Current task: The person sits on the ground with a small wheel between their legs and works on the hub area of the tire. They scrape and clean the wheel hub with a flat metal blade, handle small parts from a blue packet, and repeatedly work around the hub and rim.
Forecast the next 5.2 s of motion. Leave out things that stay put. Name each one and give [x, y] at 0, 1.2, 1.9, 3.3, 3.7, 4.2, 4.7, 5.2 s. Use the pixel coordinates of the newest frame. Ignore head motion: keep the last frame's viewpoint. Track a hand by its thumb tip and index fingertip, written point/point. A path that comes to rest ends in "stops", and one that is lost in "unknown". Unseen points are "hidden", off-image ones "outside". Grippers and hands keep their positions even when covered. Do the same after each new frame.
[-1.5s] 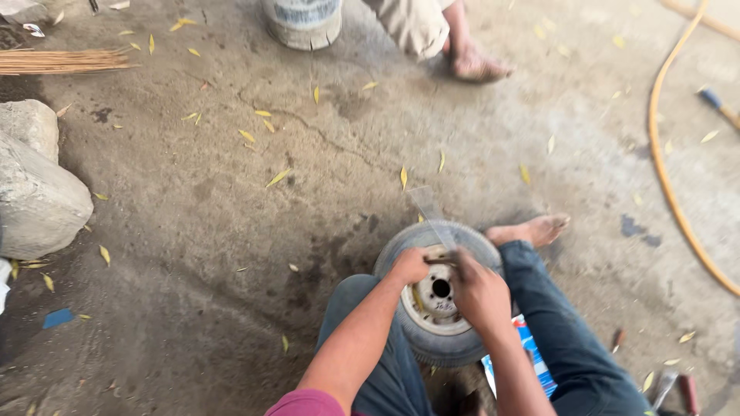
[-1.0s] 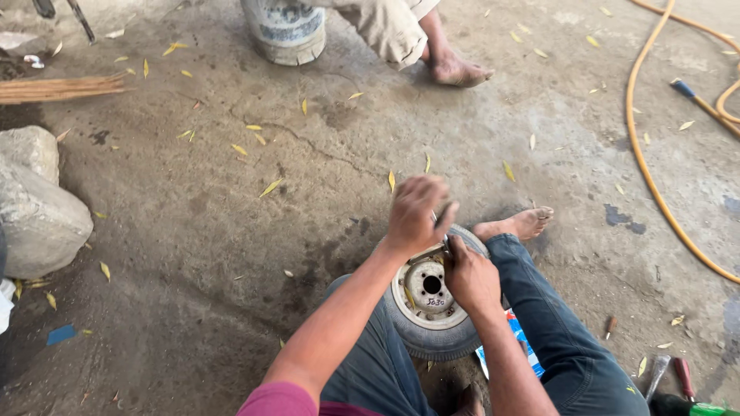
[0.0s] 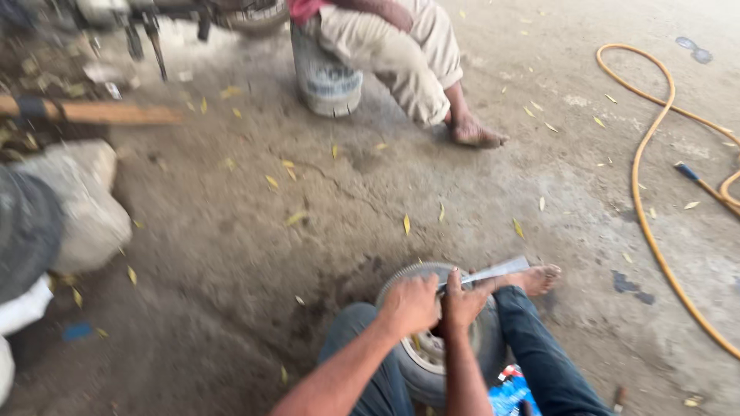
metal T-handle socket wrench: [453, 284] [461, 274] [447, 272] [445, 285] [443, 284] [459, 296] [465, 300] [457, 302]
left hand: [448, 304]/[433, 285] [448, 262]/[453, 239] [442, 331]/[436, 315] [429, 295]/[415, 296] [466, 284]/[459, 276] [457, 321]/[453, 289] [481, 330]/[472, 304] [469, 306]/[460, 303]
right hand: [455, 271]/[490, 263] [455, 289]/[464, 265] [444, 274]/[456, 253] [456, 264]/[472, 249] [441, 299]/[443, 282] [460, 238]/[477, 219] [393, 289]/[397, 274] [452, 282]/[481, 264]

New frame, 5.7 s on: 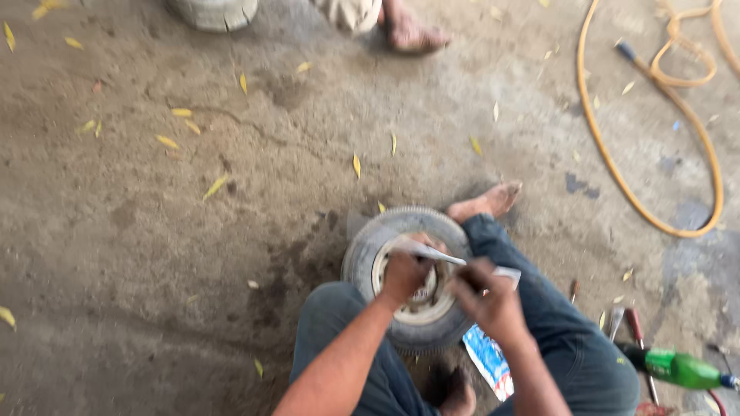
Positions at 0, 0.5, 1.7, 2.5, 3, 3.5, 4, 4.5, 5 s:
metal T-handle socket wrench: [437, 255] [450, 266] [450, 313] [495, 322] [399, 288] [404, 287] [419, 288] [403, 255] [422, 264]
left hand: [439, 251]/[433, 253] [453, 267]/[442, 269] [399, 261]/[402, 254] [417, 284]/[404, 283] [391, 275]/[384, 269] [422, 293]/[395, 275] [405, 337]/[391, 319] [421, 270]/[406, 250] [403, 339]/[393, 322]
right hand: [447, 288]/[458, 277] [398, 345]/[402, 334] [452, 329]/[459, 327] [475, 318]/[470, 321] [406, 301]/[411, 291] [418, 286]/[422, 271] [445, 215]/[459, 202] [403, 273]/[396, 245] [419, 247]/[451, 221]

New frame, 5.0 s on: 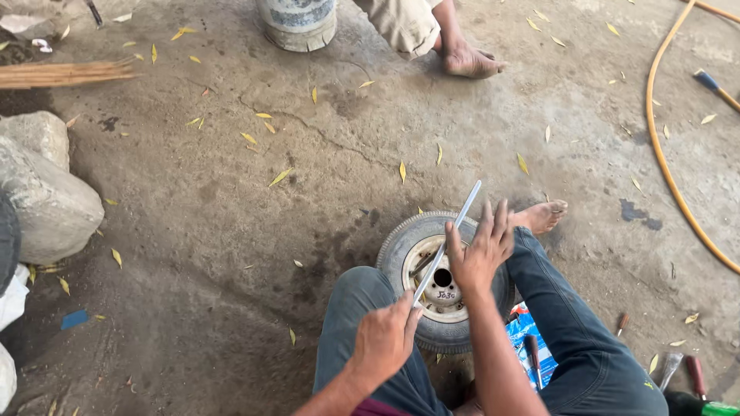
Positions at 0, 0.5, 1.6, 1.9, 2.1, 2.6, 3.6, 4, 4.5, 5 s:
metal T-handle socket wrench: [444, 246] [428, 279] [435, 264] [461, 280] [449, 278] [449, 287] [463, 293] [464, 312] [466, 319] [439, 285]
left hand: [418, 308]/[412, 293] [448, 248]/[427, 236] [460, 261]/[454, 265] [463, 284]/[458, 282] [460, 273]/[456, 277] [462, 287]/[459, 289] [460, 293]/[460, 289] [471, 304]/[467, 301] [468, 307]/[460, 299] [445, 284]/[446, 266]
right hand: [444, 232]/[477, 212] [445, 284]/[452, 273] [361, 334]/[364, 316] [488, 255]/[496, 245] [391, 273]/[403, 250] [446, 253]/[460, 243] [432, 333]/[441, 331] [423, 321]/[427, 308] [417, 336]/[420, 335] [562, 337]/[562, 360]

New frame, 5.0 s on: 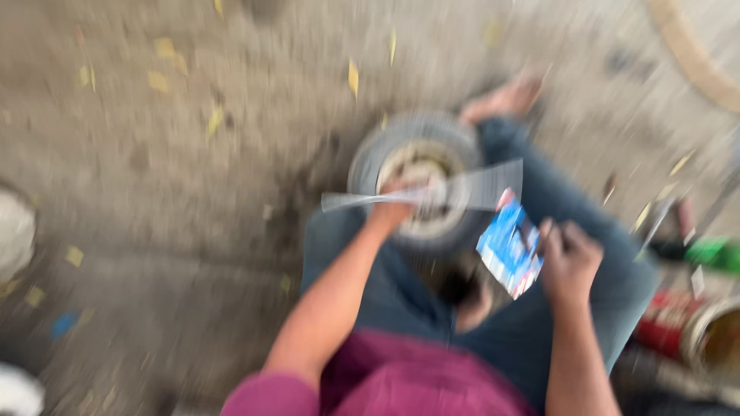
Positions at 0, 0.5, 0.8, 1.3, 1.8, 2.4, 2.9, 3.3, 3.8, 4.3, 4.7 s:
metal T-handle socket wrench: [416, 196] [415, 201] [398, 181] [416, 186] [436, 222] [475, 204] [464, 208] [460, 215] [452, 220] [434, 210] [445, 201]
left hand: [423, 194]/[420, 174] [419, 189]/[410, 199] [412, 187]/[412, 199] [427, 195]/[429, 195] [442, 230]/[436, 225] [398, 185]/[398, 189] [398, 186]/[396, 189] [391, 163]/[388, 160] [456, 166]/[444, 164] [436, 159]/[428, 158] [423, 176]/[410, 175]
right hand: [549, 223]/[550, 245] [529, 218]/[534, 246] [523, 219]/[528, 241] [519, 223]/[524, 240] [443, 238]/[448, 216] [465, 218]/[473, 213] [449, 226]/[453, 212] [446, 238]/[453, 214] [460, 322]/[518, 237] [436, 267]/[451, 252] [496, 213]/[499, 208]

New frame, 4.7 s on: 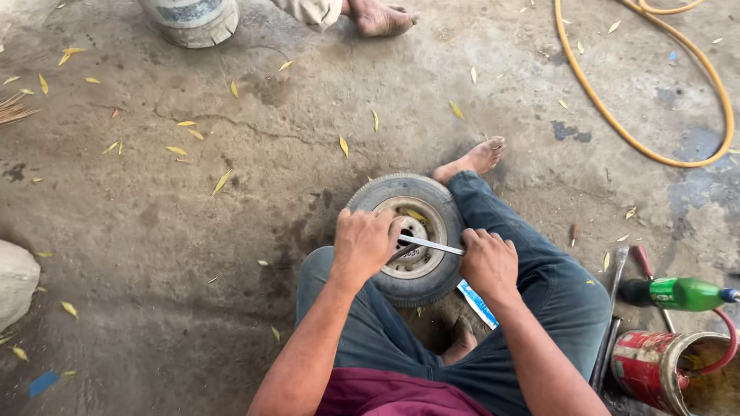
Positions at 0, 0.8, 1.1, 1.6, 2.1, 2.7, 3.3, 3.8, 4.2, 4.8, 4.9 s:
metal T-handle socket wrench: [419, 242] [413, 245] [389, 258] [412, 271] [396, 258] [428, 249] [403, 235] [406, 247] [433, 262] [433, 265] [442, 259]
left hand: [398, 219]/[388, 219] [393, 297]/[382, 272] [401, 241]/[388, 222] [428, 313]/[419, 284] [429, 238]/[420, 220] [450, 282]/[420, 244] [420, 228]/[411, 241] [425, 234]/[418, 244] [433, 267]/[425, 268] [432, 270]/[431, 266] [439, 274]/[442, 268]
right hand: [464, 252]/[466, 248] [401, 244]/[429, 215] [401, 277]/[388, 262] [410, 192]/[430, 170] [396, 275]/[389, 266] [402, 171]/[423, 151] [373, 324]/[373, 300] [336, 308]/[338, 277] [425, 235]/[447, 243] [437, 255]/[457, 258] [416, 258]/[432, 255]

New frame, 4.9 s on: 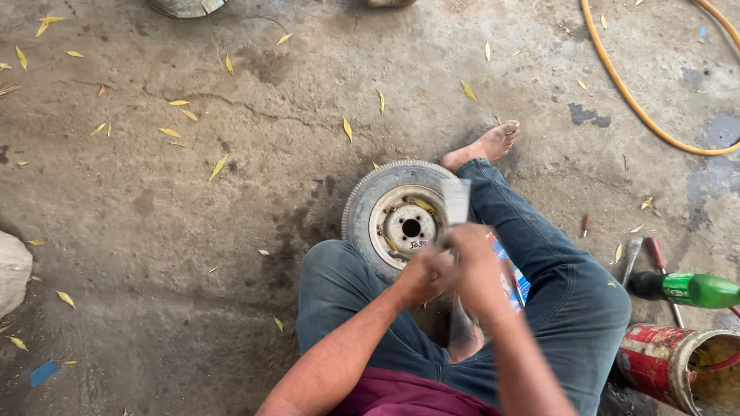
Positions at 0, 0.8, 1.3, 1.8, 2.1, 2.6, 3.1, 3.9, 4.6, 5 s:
metal T-handle socket wrench: [456, 257] [403, 274] [358, 255] [361, 252] [394, 256] [428, 259] [457, 276] [458, 283] [449, 263] [438, 232]
left hand: [450, 270]/[453, 264] [431, 264]/[427, 258] [388, 231]/[388, 252] [394, 236]/[391, 257] [423, 252]/[410, 272] [451, 266]/[427, 277] [462, 281]/[454, 282] [427, 297]/[425, 303] [483, 330]/[482, 327] [454, 280]/[439, 292]
right hand: [429, 258]/[447, 255] [563, 244]/[552, 260] [537, 243]/[543, 268] [533, 252]/[538, 271] [527, 249]/[531, 267] [515, 245]/[520, 262] [508, 244]/[515, 221] [485, 229]/[513, 207] [415, 219]/[417, 177] [423, 229]/[438, 194]

